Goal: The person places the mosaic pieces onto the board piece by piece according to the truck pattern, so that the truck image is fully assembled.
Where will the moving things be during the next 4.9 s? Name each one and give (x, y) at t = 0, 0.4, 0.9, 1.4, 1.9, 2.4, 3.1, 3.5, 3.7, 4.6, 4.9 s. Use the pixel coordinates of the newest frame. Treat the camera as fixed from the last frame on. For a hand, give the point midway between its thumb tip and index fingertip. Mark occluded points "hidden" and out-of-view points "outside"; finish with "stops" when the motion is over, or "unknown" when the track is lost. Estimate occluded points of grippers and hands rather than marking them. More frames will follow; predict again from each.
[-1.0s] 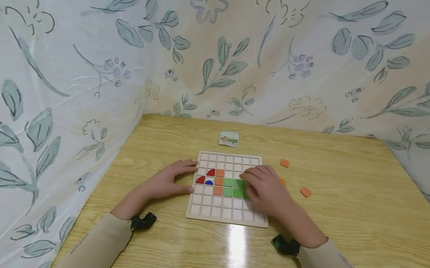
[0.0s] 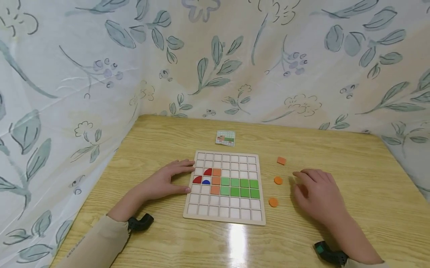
orange square tile: (302, 188) (303, 188) (302, 188) (291, 183) (271, 182) (247, 182) (221, 182) (210, 185) (207, 186) stops
right hand: (296, 181) (303, 187) (303, 189) (292, 185) (273, 184) (249, 183) (221, 184) (210, 186) (206, 188) stops

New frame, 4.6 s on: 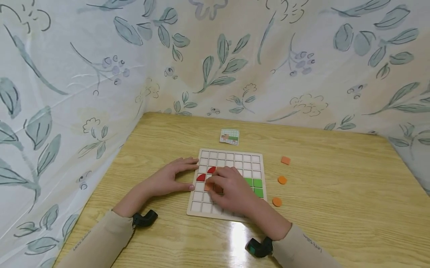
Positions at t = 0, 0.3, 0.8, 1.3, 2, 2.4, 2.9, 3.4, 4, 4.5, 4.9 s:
orange square tile: (286, 160) (286, 160) (286, 160) (286, 160) (286, 160) (285, 160) (285, 161) (285, 162) (274, 162) (258, 169) (246, 174)
right hand: (208, 189) (210, 187) (225, 175) (250, 168) (282, 164) (287, 163) (286, 162) (286, 162) (273, 164) (257, 172) (245, 177)

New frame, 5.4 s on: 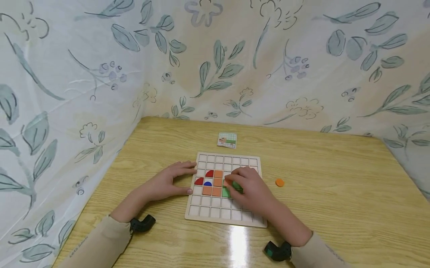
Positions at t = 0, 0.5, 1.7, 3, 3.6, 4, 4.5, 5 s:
orange square tile: (228, 182) (215, 183) (197, 190) stops
right hand: (227, 185) (214, 188) (196, 192) (205, 189) (230, 188) (248, 190) (266, 193) (275, 204)

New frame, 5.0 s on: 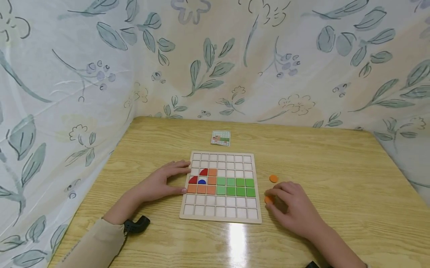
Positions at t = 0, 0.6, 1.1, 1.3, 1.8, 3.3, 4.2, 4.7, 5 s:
orange round tile: (268, 199) (269, 199) (264, 199) (260, 198) (246, 199) (241, 202) stops
right hand: (268, 201) (269, 202) (263, 201) (259, 200) (245, 202) (245, 199) (274, 177) stops

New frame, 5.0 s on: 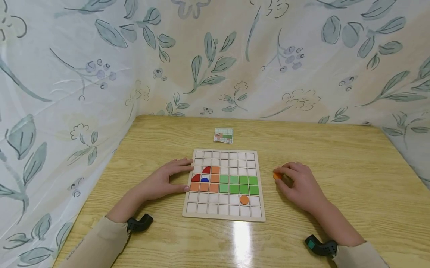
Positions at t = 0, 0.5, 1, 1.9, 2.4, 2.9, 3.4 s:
orange round tile: (277, 176) (277, 176) (274, 175) (242, 176) (221, 184) (208, 193) (202, 196)
right hand: (278, 177) (278, 177) (275, 176) (242, 178) (220, 186) (206, 194) (202, 199)

